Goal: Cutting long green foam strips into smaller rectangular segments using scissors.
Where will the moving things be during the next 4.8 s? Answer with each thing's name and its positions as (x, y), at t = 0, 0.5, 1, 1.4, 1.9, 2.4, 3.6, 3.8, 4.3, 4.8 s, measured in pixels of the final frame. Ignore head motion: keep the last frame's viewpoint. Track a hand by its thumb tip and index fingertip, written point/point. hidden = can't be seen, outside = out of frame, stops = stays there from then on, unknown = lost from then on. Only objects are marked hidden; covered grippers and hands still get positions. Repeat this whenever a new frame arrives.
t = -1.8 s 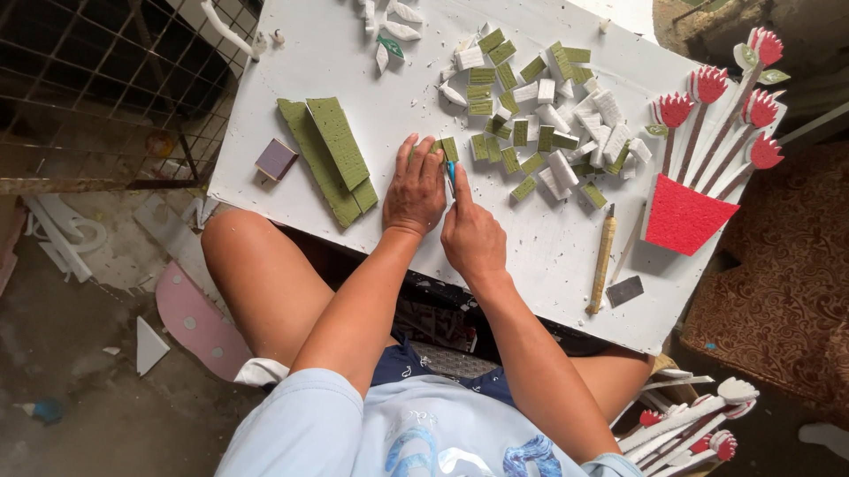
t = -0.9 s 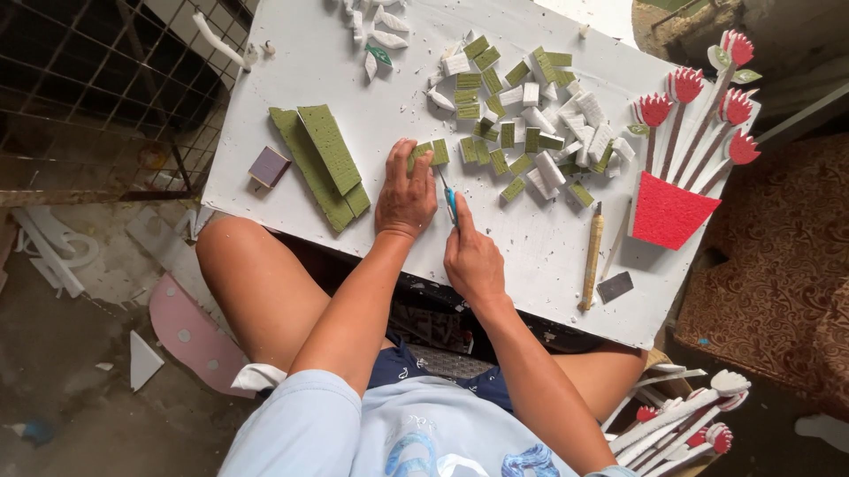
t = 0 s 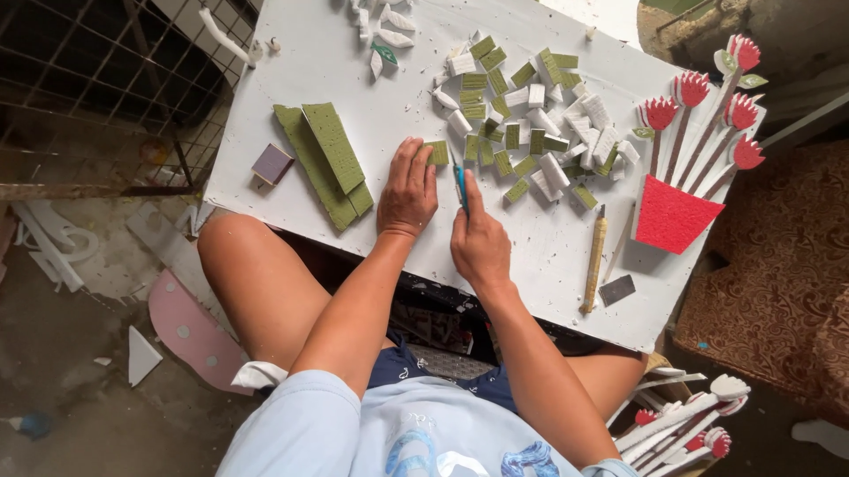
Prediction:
blue utility knife: (460, 183) (447, 185) (444, 183) (444, 182) (443, 174) (447, 188) (440, 185) stops
right hand: (461, 214)/(464, 171) (452, 217)/(452, 175) (448, 220)/(450, 176) (448, 220)/(451, 176) (447, 210)/(450, 168) (452, 224)/(450, 184) (445, 218)/(443, 175) stops

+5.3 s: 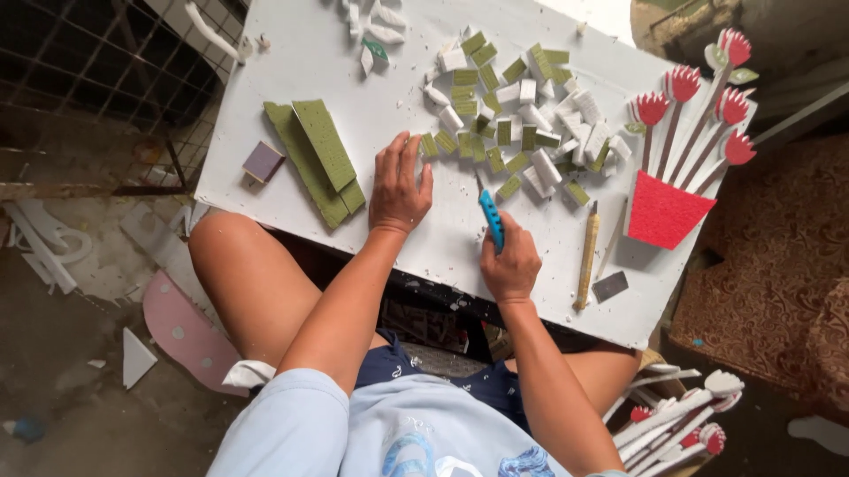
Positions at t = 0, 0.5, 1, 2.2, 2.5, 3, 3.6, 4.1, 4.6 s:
blue utility knife: (491, 216) (493, 211) (491, 210) (491, 211) (501, 215) (468, 171) (448, 187) (448, 179) (447, 172)
long green foam strip: (324, 143) (324, 143) (323, 137) (412, 165) (410, 158) stops
left hand: (426, 165)/(419, 138) (447, 152)/(439, 119) (350, 136)/(303, 99) (427, 180)/(431, 155) (433, 171)/(431, 151) (435, 168)/(431, 148) stops
right hand: (490, 231)/(496, 214) (488, 229)/(502, 214) (486, 229)/(500, 213) (487, 230)/(501, 214) (496, 228)/(503, 212) (464, 188)/(467, 164) (450, 214)/(453, 176) (450, 215)/(453, 172) (449, 203)/(451, 166)

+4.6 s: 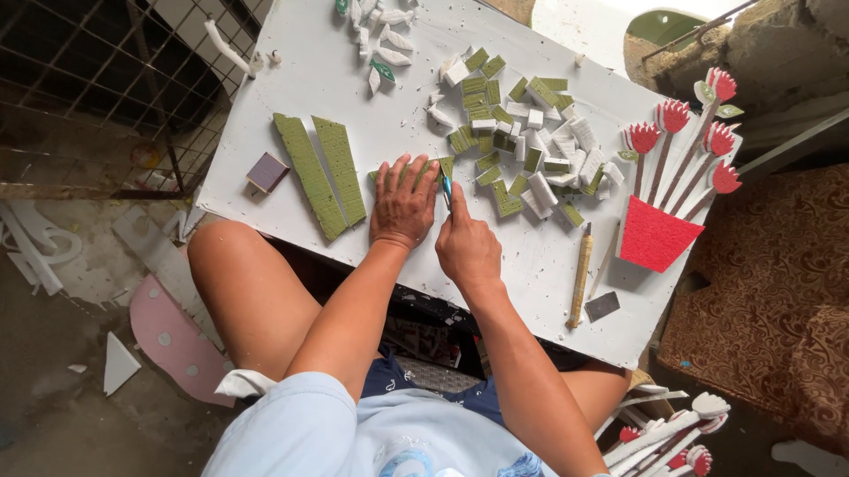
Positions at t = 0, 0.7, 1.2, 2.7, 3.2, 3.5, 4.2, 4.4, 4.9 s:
blue utility knife: (447, 191) (464, 224) (442, 205) (437, 190) (446, 224) (447, 218) (451, 216) (440, 207) (435, 203)
right hand: (448, 220)/(451, 185) (462, 255)/(468, 215) (445, 236)/(447, 196) (441, 220)/(440, 185) (451, 256)/(451, 217) (453, 249)/(453, 210) (452, 246)/(456, 206) (444, 236)/(444, 196) (439, 234)/(439, 195)

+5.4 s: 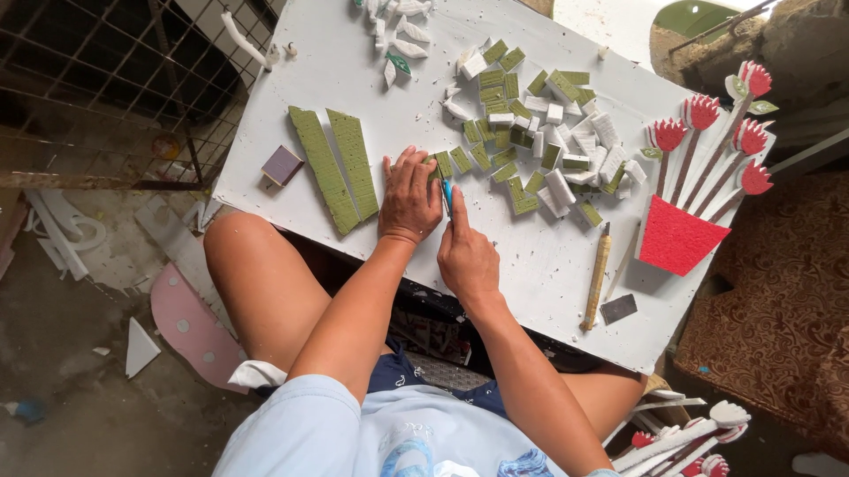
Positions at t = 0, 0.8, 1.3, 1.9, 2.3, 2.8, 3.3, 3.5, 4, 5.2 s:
blue utility knife: (447, 195) (449, 201) (460, 215) (469, 214) (450, 202) (445, 199) (445, 197) (444, 195) (442, 184) (507, 232)
right hand: (450, 229)/(453, 189) (453, 233)/(452, 197) (461, 242)/(464, 204) (468, 240)/(472, 202) (451, 229)/(453, 190) (448, 227)/(452, 188) (448, 228)/(452, 190) (447, 229)/(451, 189) (446, 213)/(448, 180) (504, 249)/(508, 232)

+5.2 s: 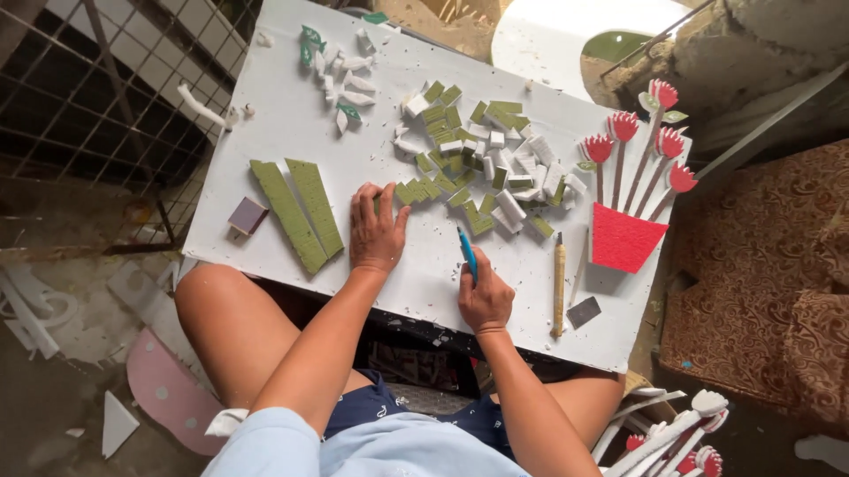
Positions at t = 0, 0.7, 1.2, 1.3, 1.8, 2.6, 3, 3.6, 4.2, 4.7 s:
blue utility knife: (467, 252) (466, 249) (468, 252) (470, 254) (426, 234) (424, 221) (420, 222) (408, 228) (403, 222) (402, 212)
left hand: (407, 205)/(391, 184) (387, 228)/(390, 195) (396, 219)/(395, 203) (396, 217)/(395, 204) (395, 223)/(390, 203) (398, 211)/(393, 200) (395, 210)/(393, 198) (392, 208)/(394, 192) (392, 207)/(394, 195) (393, 207)/(393, 199)
right hand: (466, 267)/(468, 252) (467, 267)/(469, 250) (466, 267)/(469, 250) (468, 268)/(471, 251) (430, 258)/(431, 228) (428, 245)/(427, 216) (423, 247)/(425, 214) (413, 256)/(413, 221) (410, 258)/(408, 220) (408, 247)/(408, 209)

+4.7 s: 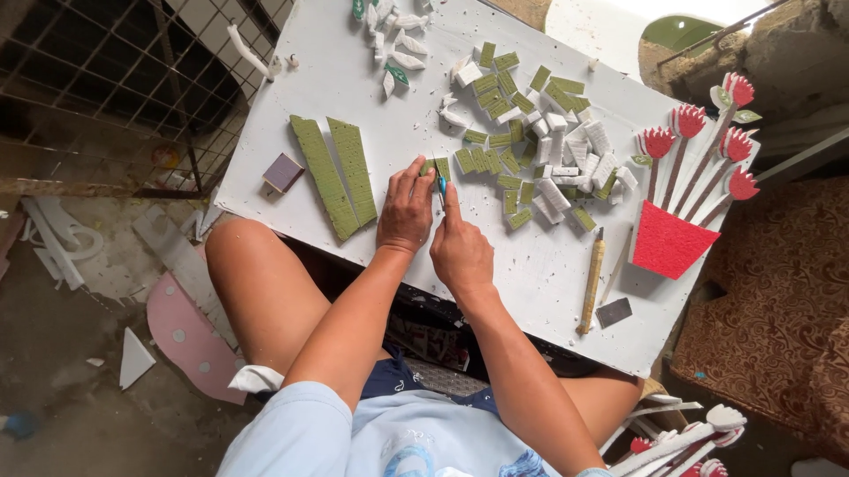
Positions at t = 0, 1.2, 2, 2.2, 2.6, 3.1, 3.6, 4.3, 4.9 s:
blue utility knife: (442, 187) (453, 224) (484, 230) (485, 231) (485, 228) (460, 212) (453, 205) (445, 183) (451, 211)
left hand: (431, 181)/(432, 172) (430, 184)/(428, 169) (433, 185)/(431, 170) (435, 187)/(432, 169) (444, 176)/(442, 156) (443, 179)/(438, 165) stops
right hand: (444, 225)/(448, 185) (455, 253)/(458, 214) (482, 249)/(492, 219) (481, 251)/(491, 224) (481, 248)/(490, 224) (461, 237)/(466, 200) (455, 233)/(459, 194) (452, 226)/(447, 184) (461, 252)/(457, 213)

